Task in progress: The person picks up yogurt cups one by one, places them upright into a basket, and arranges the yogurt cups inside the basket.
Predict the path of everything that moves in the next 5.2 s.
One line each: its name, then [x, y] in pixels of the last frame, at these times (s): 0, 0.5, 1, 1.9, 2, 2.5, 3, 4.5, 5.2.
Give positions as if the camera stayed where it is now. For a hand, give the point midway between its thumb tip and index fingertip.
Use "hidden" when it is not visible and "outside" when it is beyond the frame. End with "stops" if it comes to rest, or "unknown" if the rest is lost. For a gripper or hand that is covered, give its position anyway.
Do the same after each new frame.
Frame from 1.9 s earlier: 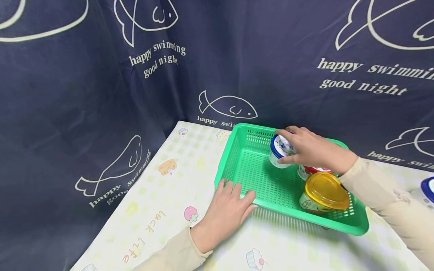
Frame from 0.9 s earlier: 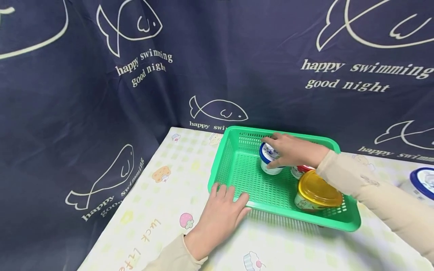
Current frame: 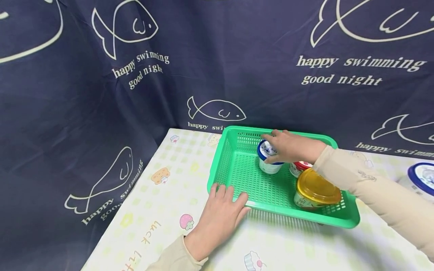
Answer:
right hand: [269, 149] [279, 152] [293, 149] [355, 163] [363, 167] [396, 189] [418, 203] unknown

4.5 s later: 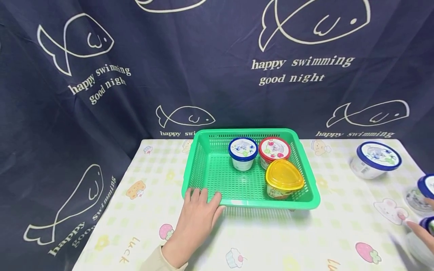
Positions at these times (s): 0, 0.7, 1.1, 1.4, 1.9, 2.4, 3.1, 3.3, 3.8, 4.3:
white yogurt cup with blue lid: [424, 239] hidden hidden hidden [393, 208] [370, 181] [328, 154] [306, 151] [264, 155] [245, 161]

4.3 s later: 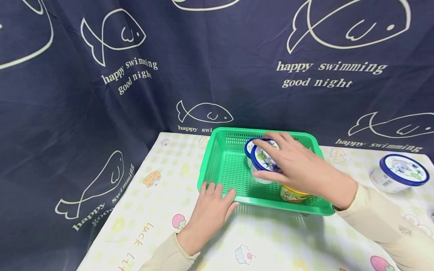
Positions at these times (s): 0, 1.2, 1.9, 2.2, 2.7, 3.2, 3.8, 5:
white yogurt cup with blue lid: [264, 160] [257, 171] [255, 176] [255, 178] [256, 179] [256, 181] [261, 182] [261, 182]
right hand: [258, 159] [251, 174] [249, 180] [249, 183] [250, 183] [255, 183] [272, 175] [310, 168]

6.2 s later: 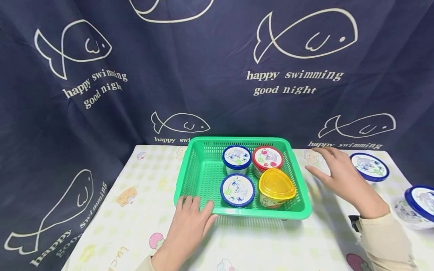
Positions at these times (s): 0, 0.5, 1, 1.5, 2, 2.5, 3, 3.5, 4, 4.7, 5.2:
white yogurt cup with blue lid: [368, 168] [368, 168] [368, 168] [368, 168] [359, 168] [358, 171] [358, 168] [354, 163] [342, 163] [328, 160] [313, 155]
right hand: [315, 158] [333, 151] [350, 150] [360, 152] [360, 154] [361, 155] [360, 155] [358, 150] [347, 147] [335, 145] [320, 142]

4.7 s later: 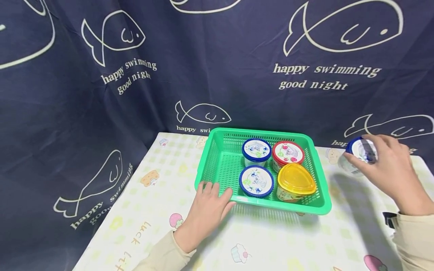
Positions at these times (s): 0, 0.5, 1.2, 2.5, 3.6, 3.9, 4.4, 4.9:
white yogurt cup with blue lid: [358, 156] [346, 149] [326, 144] [293, 138] [268, 136] [263, 136] [259, 135] [249, 135]
right hand: [363, 145] [347, 140] [326, 137] [291, 134] [265, 134] [260, 134] [255, 134] [245, 133]

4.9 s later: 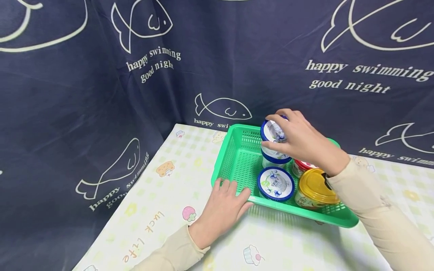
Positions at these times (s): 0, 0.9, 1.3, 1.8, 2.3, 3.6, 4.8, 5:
white yogurt cup with blue lid: [275, 135] [256, 133] [250, 134] [245, 138] [243, 142] [243, 150] stops
right hand: [270, 133] [252, 127] [246, 126] [240, 130] [238, 135] [238, 146] [265, 148] [279, 149]

